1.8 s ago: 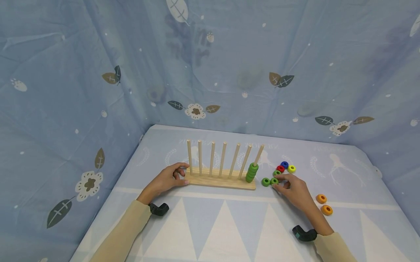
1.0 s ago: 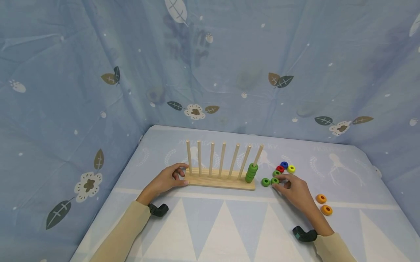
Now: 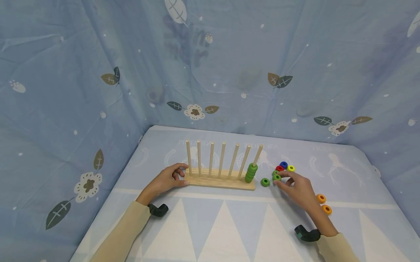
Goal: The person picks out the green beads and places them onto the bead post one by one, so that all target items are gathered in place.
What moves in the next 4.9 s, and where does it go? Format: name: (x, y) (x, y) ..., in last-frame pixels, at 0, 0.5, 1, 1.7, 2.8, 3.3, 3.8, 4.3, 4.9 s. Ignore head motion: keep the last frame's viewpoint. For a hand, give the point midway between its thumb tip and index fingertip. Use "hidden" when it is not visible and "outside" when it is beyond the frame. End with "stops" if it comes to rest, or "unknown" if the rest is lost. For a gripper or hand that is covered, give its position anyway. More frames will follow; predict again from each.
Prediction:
green wooden bead: (276, 178) (277, 177) (277, 175) (278, 173) (278, 170) (278, 167) (278, 165) stops
right hand: (275, 179) (275, 178) (275, 177) (276, 174) (275, 170) (276, 169) (276, 166) stops

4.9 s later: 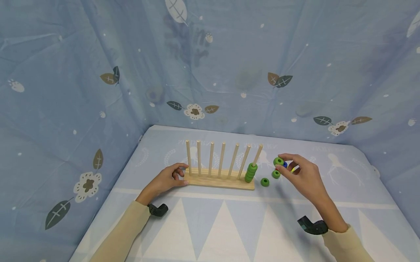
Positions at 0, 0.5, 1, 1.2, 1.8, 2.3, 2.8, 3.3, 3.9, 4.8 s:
green wooden bead: (278, 162) (278, 160) (278, 158) (277, 158) (277, 156) (276, 155) (276, 153) (275, 152) (273, 149) (271, 146)
right hand: (276, 163) (276, 161) (276, 159) (276, 159) (275, 157) (275, 156) (274, 154) (274, 153) (272, 151) (270, 147)

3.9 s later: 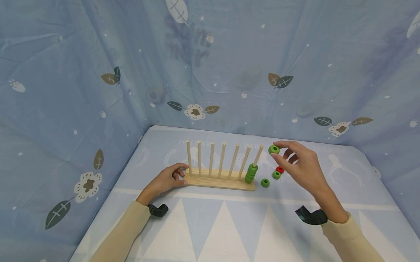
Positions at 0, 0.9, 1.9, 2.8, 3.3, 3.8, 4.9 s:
green wooden bead: (274, 150) (272, 147) (266, 145) (264, 144) (262, 145) (262, 147) (255, 163)
right hand: (273, 151) (270, 148) (264, 146) (262, 146) (261, 146) (261, 148) (273, 156)

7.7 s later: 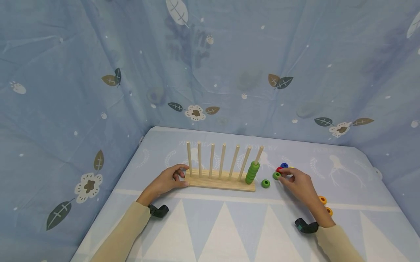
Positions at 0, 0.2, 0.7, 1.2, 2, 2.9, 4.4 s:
green wooden bead: (276, 175) (276, 175) (276, 175) (276, 175) (276, 174) (277, 171) (278, 164)
right hand: (278, 175) (277, 175) (276, 176) (275, 177) (275, 176) (276, 173) (276, 165)

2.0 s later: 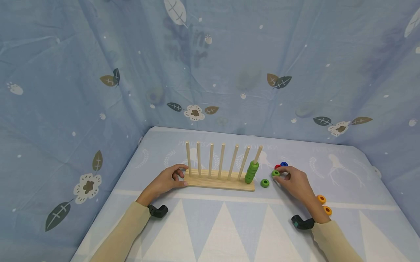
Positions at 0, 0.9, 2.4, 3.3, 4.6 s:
green wooden bead: (276, 173) (276, 170) (277, 163) (276, 158) (271, 151)
right hand: (275, 176) (275, 172) (276, 165) (275, 160) (271, 152)

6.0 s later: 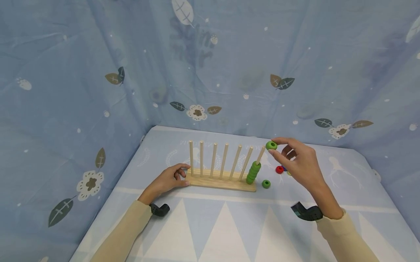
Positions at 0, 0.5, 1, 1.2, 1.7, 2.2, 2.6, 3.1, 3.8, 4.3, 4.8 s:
green wooden bead: (271, 146) (267, 145) (265, 146) (263, 149) (258, 162) stops
right hand: (271, 148) (267, 147) (265, 148) (265, 149) (270, 155) (274, 162) (274, 169) (272, 175) (271, 178) (269, 181) (266, 184)

